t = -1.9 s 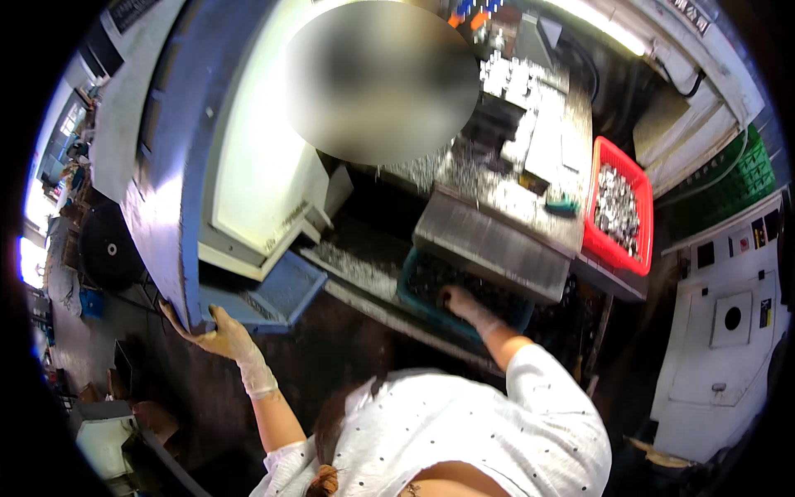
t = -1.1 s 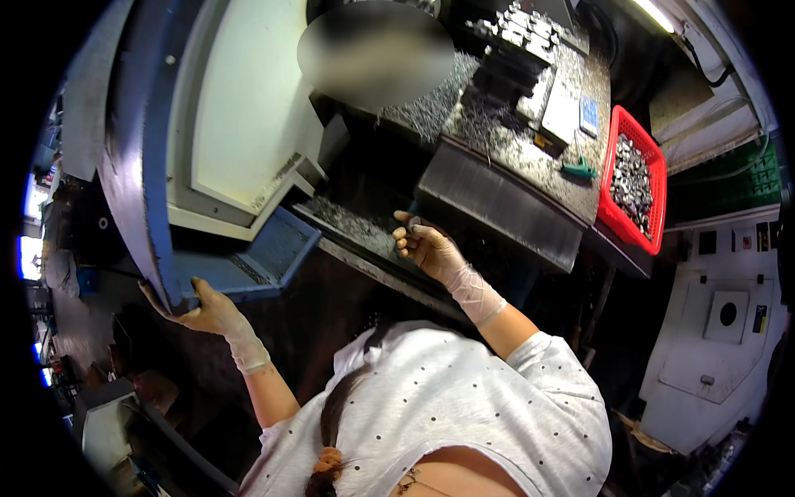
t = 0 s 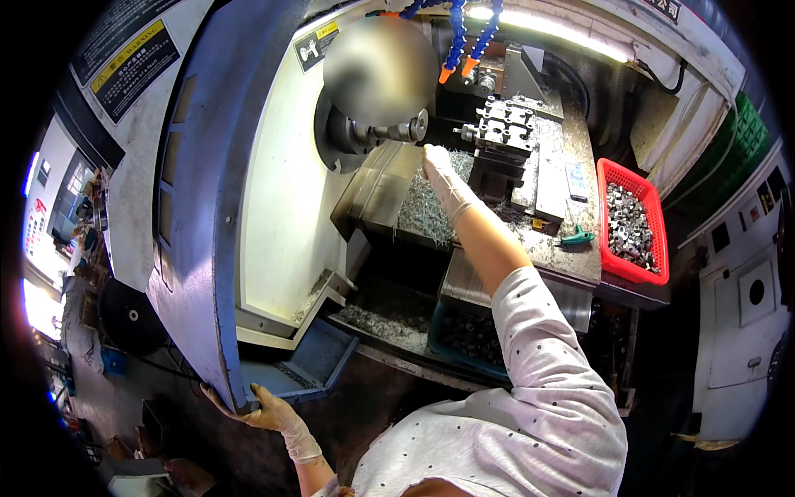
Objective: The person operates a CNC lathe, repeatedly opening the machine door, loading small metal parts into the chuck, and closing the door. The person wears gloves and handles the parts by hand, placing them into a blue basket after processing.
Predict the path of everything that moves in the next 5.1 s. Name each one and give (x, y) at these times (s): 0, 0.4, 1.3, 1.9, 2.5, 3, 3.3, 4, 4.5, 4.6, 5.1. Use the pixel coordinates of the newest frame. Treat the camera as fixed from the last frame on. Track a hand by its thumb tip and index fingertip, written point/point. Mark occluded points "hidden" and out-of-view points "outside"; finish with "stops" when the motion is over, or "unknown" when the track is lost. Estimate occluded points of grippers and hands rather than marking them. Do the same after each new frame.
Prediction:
small dark metal workpiece: (423, 168) (418, 128) (413, 125) (409, 125) (417, 121) (379, 141) hidden hidden hidden hidden hidden
left hand: (250, 390)/(208, 392) (249, 393)/(207, 394) (248, 394)/(209, 396) (104, 242)/(92, 216) (140, 218)/(106, 201) (117, 275)/(77, 265) (519, 447)/(525, 432) (595, 473)/(593, 468) unknown
right hand: (425, 142)/(420, 149) (420, 133)/(420, 130) (401, 129)/(422, 120) (405, 118)/(421, 113) (417, 115)/(429, 113) (421, 325)/(415, 300) (573, 486)/(577, 478) outside unknown

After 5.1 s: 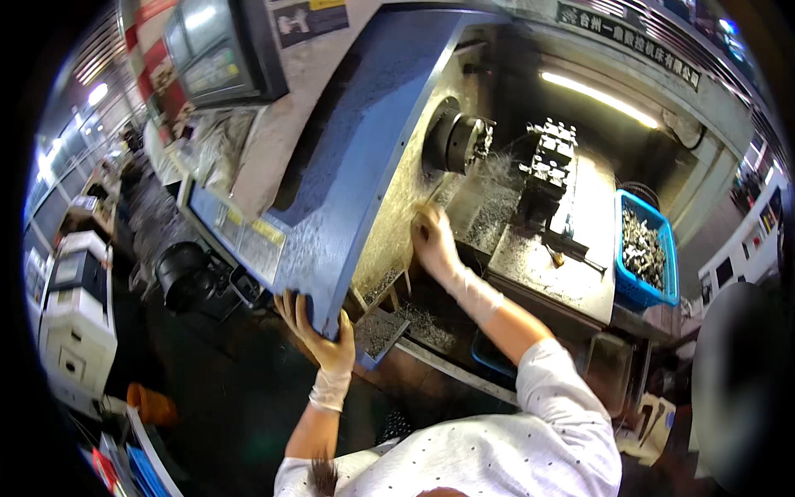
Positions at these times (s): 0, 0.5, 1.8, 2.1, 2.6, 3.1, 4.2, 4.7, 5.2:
small machined metal part: (482, 140) hidden (483, 154) (496, 168) (658, 291) hidden hidden hidden hidden
left hand: (341, 309)/(302, 293) (338, 338)/(302, 322) (332, 338)/(293, 326) (331, 333)/(293, 320) (310, 319)/(267, 314) (302, 319)/(267, 313) (309, 327)/(265, 316) (312, 325)/(268, 316) (316, 326)/(272, 317)
right hand: (420, 223)/(421, 204) (479, 125)/(484, 128) (479, 157)/(477, 160) (501, 167)/(494, 169) (643, 299)/(651, 294) (523, 353)/(524, 344) (494, 342)/(501, 333) (500, 308)/(499, 308) (424, 317)/(429, 313)

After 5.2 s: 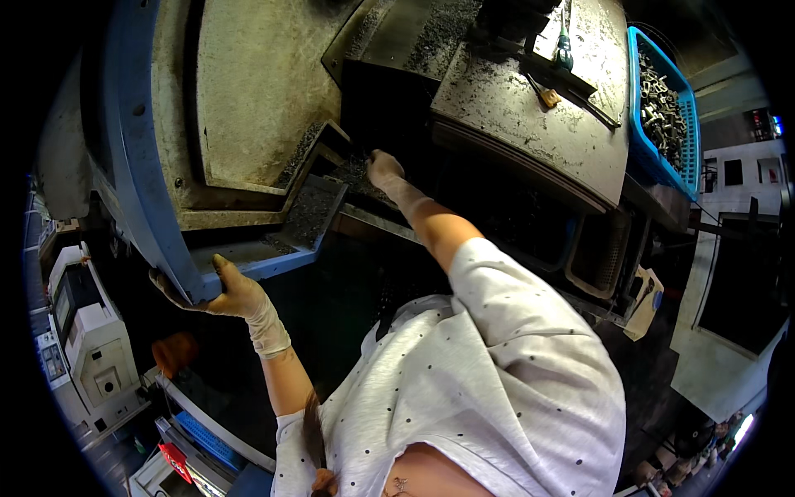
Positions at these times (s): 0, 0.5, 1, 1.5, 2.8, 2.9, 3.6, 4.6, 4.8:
small dark metal blank: hidden hidden hidden (413, 185) outside outside outside outside outside
green-handled screwdriver: (564, 48) (564, 48) (564, 48) (564, 48) (564, 48) (564, 48) hidden outside outside
left hand: (214, 256)/(160, 282) (211, 255)/(158, 280) (210, 254)/(162, 276) (216, 257)/(170, 278) (230, 271)/(190, 291) (231, 268)/(191, 289) (140, 302)/(113, 291) unknown
right hand: (372, 168)/(378, 161) (471, 185)/(473, 169) (469, 192)/(468, 184) (418, 189)/(403, 169) outside outside outside outside outside

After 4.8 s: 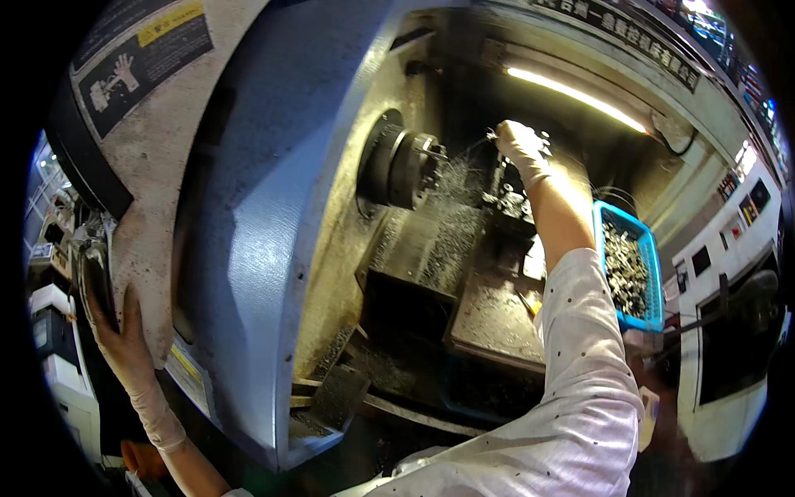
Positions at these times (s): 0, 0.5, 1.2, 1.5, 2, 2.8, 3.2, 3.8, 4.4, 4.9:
green-handled screwdriver: (493, 135) (489, 125) (552, 252) (549, 272) hidden hidden hidden hidden hidden hidden
blue sliding lathe door: (255, 230) (255, 230) (255, 230) (255, 230) (358, 320) hidden hidden hidden hidden hidden
left hand: (119, 289)/(87, 268) (123, 288)/(87, 267) (134, 277)/(87, 244) (148, 399)/(100, 377) outside unknown
right hand: (501, 139)/(498, 136) (495, 135)/(493, 129) (554, 251)/(565, 225) (377, 383)/(372, 367) (417, 418)/(410, 413) outside unknown

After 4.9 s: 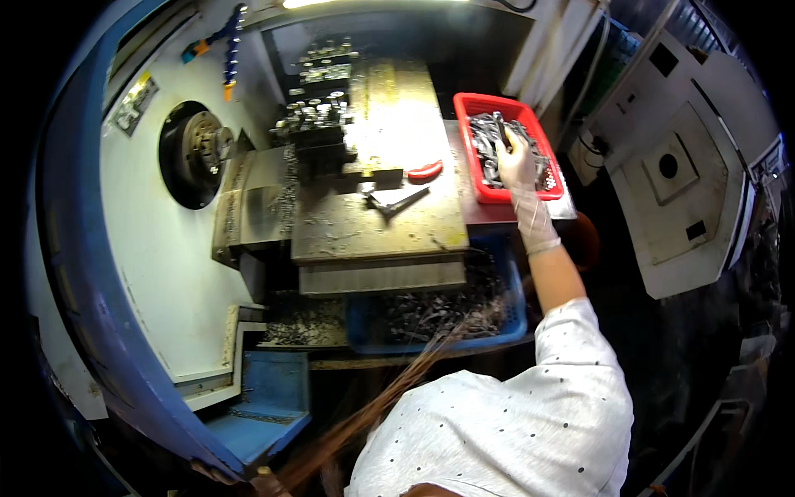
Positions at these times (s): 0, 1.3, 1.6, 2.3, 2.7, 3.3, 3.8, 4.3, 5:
air blow gun with hose: hidden (281, 234) (236, 204) (239, 198) (224, 195) (262, 181) (228, 187) (561, 280) hidden
left hand: (243, 460)/(206, 470) (238, 439)/(219, 457) (248, 435)/(229, 452) (252, 434)/(234, 451) (248, 434)/(231, 451) (241, 434)/(224, 451) (237, 433)/(221, 452) (226, 437)/(201, 456) (229, 449)/(200, 470)
right hand: (494, 144)/(499, 130) (276, 229)/(268, 236) (223, 205)/(220, 214) (218, 207)/(216, 215) (219, 199)/(216, 208) (240, 188)/(241, 190) (219, 195)/(218, 204) (562, 266)/(566, 260) (446, 289)/(441, 285)

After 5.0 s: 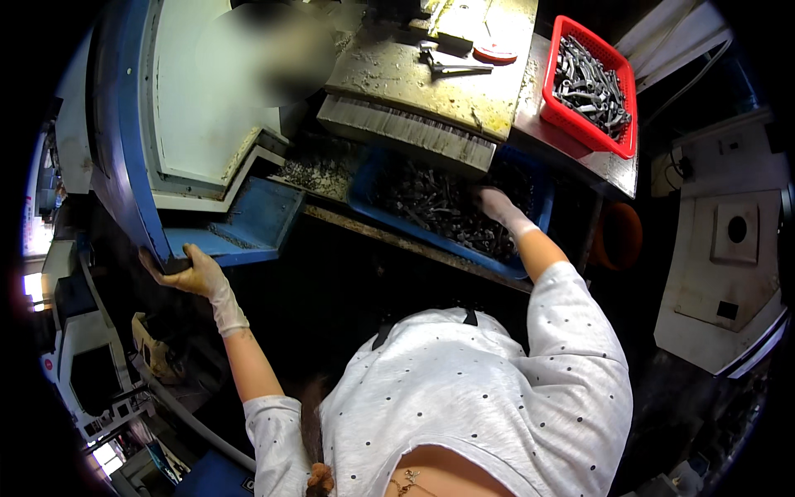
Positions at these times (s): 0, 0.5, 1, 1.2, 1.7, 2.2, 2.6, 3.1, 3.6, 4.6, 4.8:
long metal lever blank: hidden (361, 167) hidden hidden hidden outside outside outside outside hidden hidden
left hand: (182, 249)/(143, 258) (193, 250)/(156, 264) (202, 259)/(172, 272) (205, 261)/(174, 275) (208, 265)/(178, 275) (212, 267)/(181, 276) (212, 266)/(181, 276) (212, 262)/(184, 271) (215, 269)/(183, 276) (146, 271)/(124, 271) (83, 214)/(67, 212)
right hand: (475, 198)/(473, 193) (383, 167)/(376, 180) outside outside (309, 0)/outside (296, 2)/outside (303, 7)/outside (302, 4)/outside (307, 6)/outside (306, 1)/outside outside

